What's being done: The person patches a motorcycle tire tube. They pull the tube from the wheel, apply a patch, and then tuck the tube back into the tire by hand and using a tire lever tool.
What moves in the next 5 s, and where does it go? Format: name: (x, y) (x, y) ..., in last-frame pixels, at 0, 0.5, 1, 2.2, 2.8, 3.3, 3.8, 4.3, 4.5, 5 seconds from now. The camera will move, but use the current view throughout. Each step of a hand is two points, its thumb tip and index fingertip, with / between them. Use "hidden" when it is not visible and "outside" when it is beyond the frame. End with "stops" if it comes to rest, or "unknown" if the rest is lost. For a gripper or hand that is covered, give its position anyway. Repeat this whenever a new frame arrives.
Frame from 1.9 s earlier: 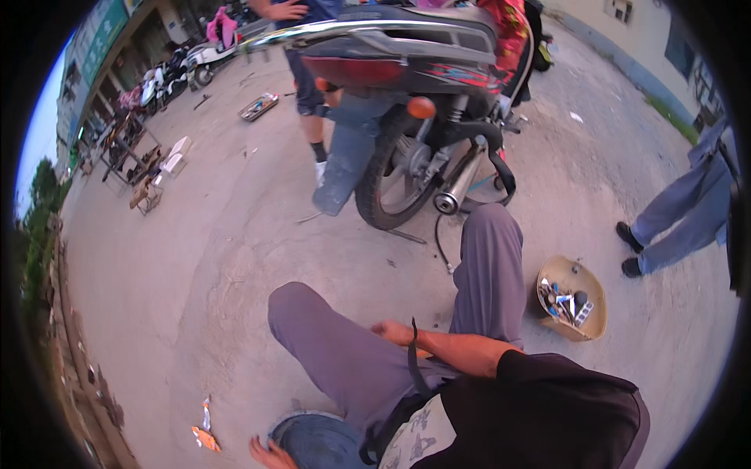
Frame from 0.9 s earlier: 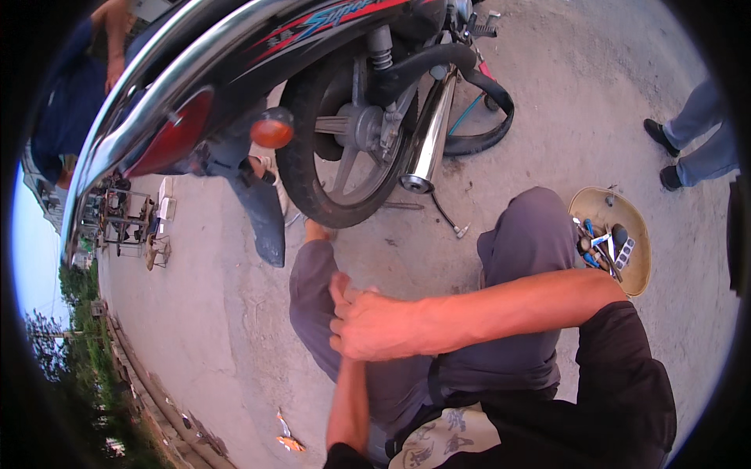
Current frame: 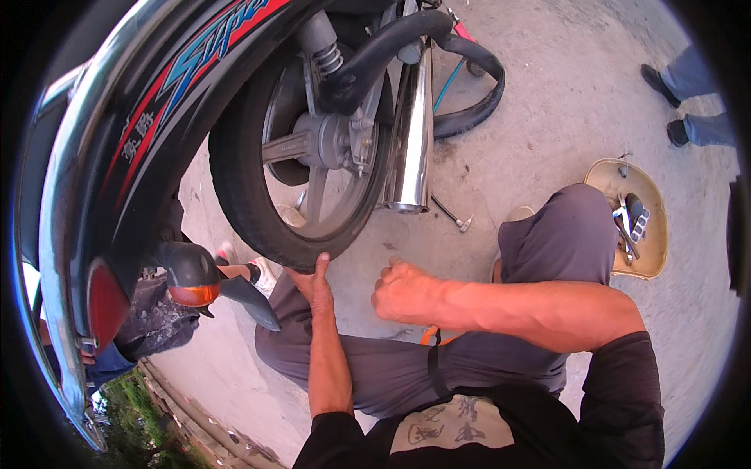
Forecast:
flat metal tire lever: (383, 208) (383, 208) (383, 208) (383, 208) (383, 208) (383, 208) (383, 208) (383, 208) (386, 214) (395, 231)
left hand: (325, 253)/(292, 245) (328, 253)/(299, 245) (312, 257)/(284, 244) (353, 253)/(324, 242) (350, 246)/(324, 239) (340, 246)/(312, 238) (329, 251)/(294, 238) (401, 254)/(394, 238) (409, 233)/(403, 225) (421, 252)/(424, 249)
right hand: (403, 305)/(400, 302) (410, 305)/(407, 302) (409, 303)/(405, 302) (414, 307)/(411, 304) (411, 304)/(410, 303) (423, 306)/(423, 303) (430, 306)/(431, 304) (440, 315)/(439, 310) (442, 326)/(441, 318) (463, 308)/(459, 297)

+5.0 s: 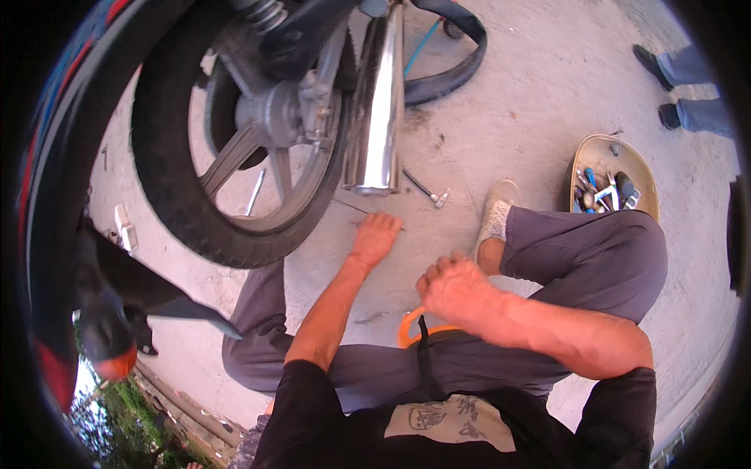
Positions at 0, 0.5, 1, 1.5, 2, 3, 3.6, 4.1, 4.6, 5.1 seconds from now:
motorcycle rear wheel: (244, 131) (244, 131) (245, 139) (244, 139) (241, 140) (243, 150) (260, 142) (254, 135) stops
black rubber inner tube: (453, 14) (453, 14) (453, 14) (453, 14) (453, 14) (453, 14) (453, 14) outside outside (420, 137)
flat metal tire lever: (361, 212) (347, 306) (339, 263) (329, 246) (333, 220) (294, 248) (316, 244) (329, 264) stops
left hand: (393, 231)/(396, 227) (314, 269)/(307, 254) (288, 237)/(253, 227) (303, 245)/(267, 229) (290, 250)/(255, 231) (279, 252)/(244, 239) (287, 241)/(250, 219) (275, 246)/(240, 232) (273, 251)/(238, 238) (273, 239)/(230, 242)
right hand: (442, 299)/(438, 287) (405, 295)/(411, 283) (391, 275)/(379, 249) (390, 251)/(364, 232) (381, 209)/(351, 199) (321, 246)/(326, 238) (333, 257)/(341, 239) (411, 9)/outside outside (363, 90)/(395, 64)

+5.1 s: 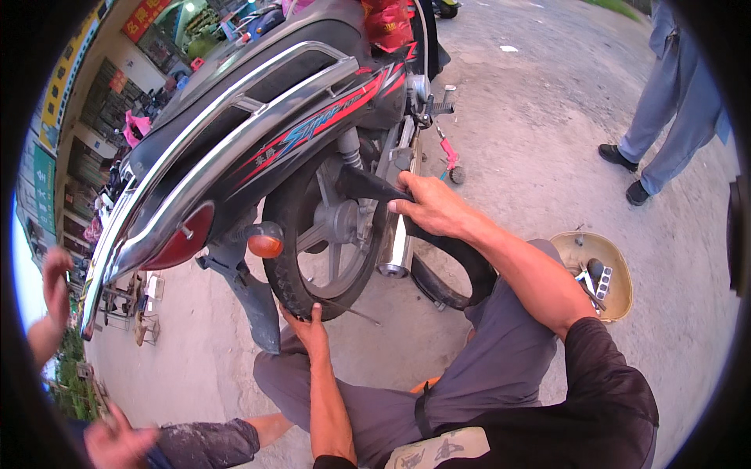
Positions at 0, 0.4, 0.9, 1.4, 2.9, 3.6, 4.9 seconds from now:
black rubber inner tube: (411, 213) (401, 244) (402, 282) (419, 265) (457, 228) (446, 240) (393, 273)
left hand: (316, 306)/(282, 301) (406, 333)/(361, 308) (416, 287)/(418, 283) (444, 290)/(436, 278) (420, 259)/(464, 266) (408, 265)/(439, 263) (317, 226)/(370, 221)
right hand: (393, 205)/(408, 195) (370, 214)/(375, 207) (383, 187)/(382, 191) (402, 206)/(391, 219) (446, 199)/(430, 210) (447, 237)/(436, 234) (411, 313)/(411, 306)

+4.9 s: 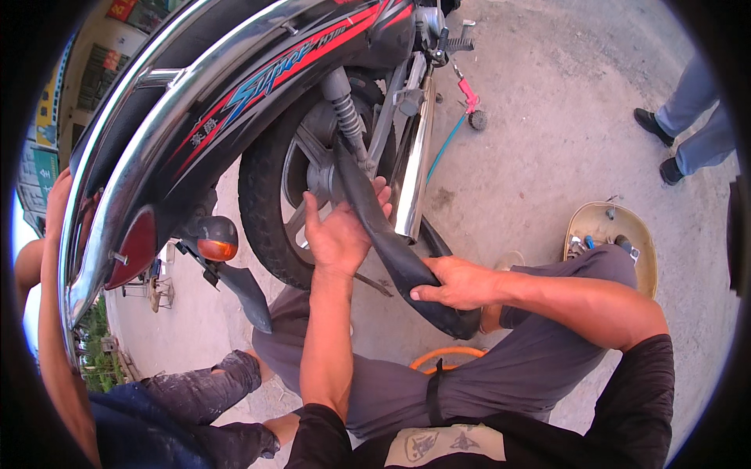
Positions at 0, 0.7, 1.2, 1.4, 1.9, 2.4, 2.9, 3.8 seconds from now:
black rubber inner tube: (393, 249) (389, 243) (380, 256) (389, 249) (427, 214) (405, 230) (405, 237) (423, 303)
left hand: (302, 192)/(368, 181) (306, 184)/(355, 170) (311, 194)/(354, 182) (323, 193)/(365, 179) (359, 152)/(397, 158) (332, 167)/(384, 163) (325, 180)/(381, 173) (390, 284)/(394, 267)
right hand: (414, 295)/(416, 283) (415, 281)/(411, 271) (405, 295)/(415, 285) (409, 286)/(412, 281) (436, 244)/(430, 240) (447, 256)/(424, 237) (435, 264)/(424, 258) (435, 262)/(432, 241)

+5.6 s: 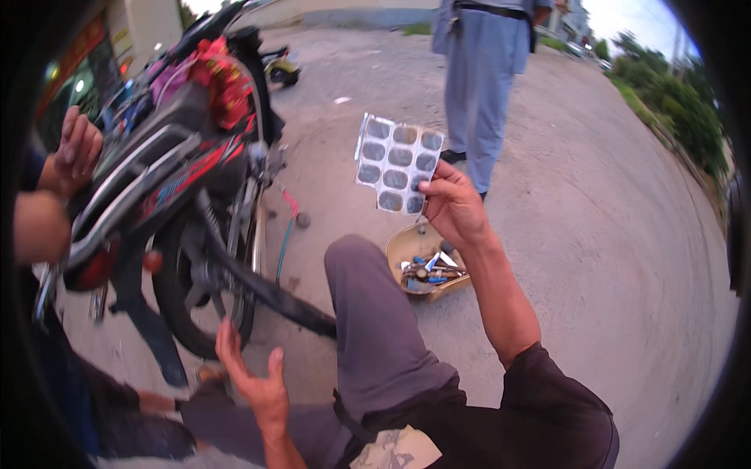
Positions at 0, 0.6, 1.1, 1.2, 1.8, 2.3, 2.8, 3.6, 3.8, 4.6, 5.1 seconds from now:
foil sheet of tire patches: (398, 164) (328, 283) (322, 287) (327, 285) (343, 309) (334, 288) (328, 337) (436, 270) (436, 270) hidden hidden
single foil-backed tire patch: hidden hidden hidden hidden hidden hidden hidden (283, 281) (271, 285) (255, 320) (257, 322)
left hand: (278, 351)/(228, 326) (290, 296)/(285, 284) (293, 300)/(291, 294) (299, 304)/(295, 300) (309, 308)/(303, 305) (305, 301)/(301, 296) (294, 314)/(301, 320) (271, 282)/(273, 274) (264, 281)/(262, 279) (238, 322)/(249, 319) (246, 323)/(243, 313)
right hand: (424, 187)/(411, 162) (359, 296)/(338, 232) (310, 271)/(310, 248) (308, 282)/(307, 259) (310, 289)/(314, 292) (317, 299)/(312, 285) (347, 327)/(325, 313) (431, 236)/(431, 225) (314, 262)/(311, 244) (258, 311)/(255, 311) (260, 312)/(255, 309)

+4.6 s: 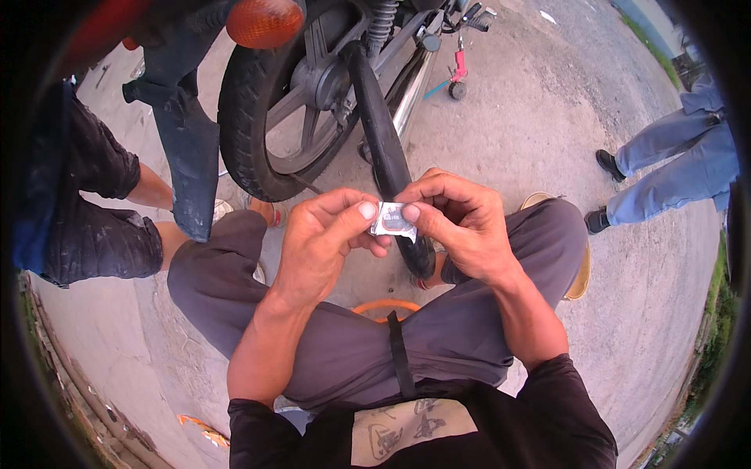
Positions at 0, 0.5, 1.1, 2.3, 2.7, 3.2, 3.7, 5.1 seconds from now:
single foil-backed tire patch: (395, 219) (396, 222) (398, 242) (399, 237) (406, 232) (392, 221) (396, 215) (386, 212)
left hand: (365, 205)/(383, 207) (375, 212)/(376, 189) (379, 233)/(382, 205) (382, 239)/(376, 205) (385, 237)/(383, 210) (385, 225)/(370, 196) (388, 222)/(373, 199) (375, 211)/(370, 198)
right hand: (412, 211)/(403, 204) (413, 213)/(404, 199) (406, 234)/(402, 212) (417, 229)/(409, 222) (422, 217)/(411, 211) (406, 221)/(406, 211) (405, 221)/(409, 216) (404, 220)/(399, 213)

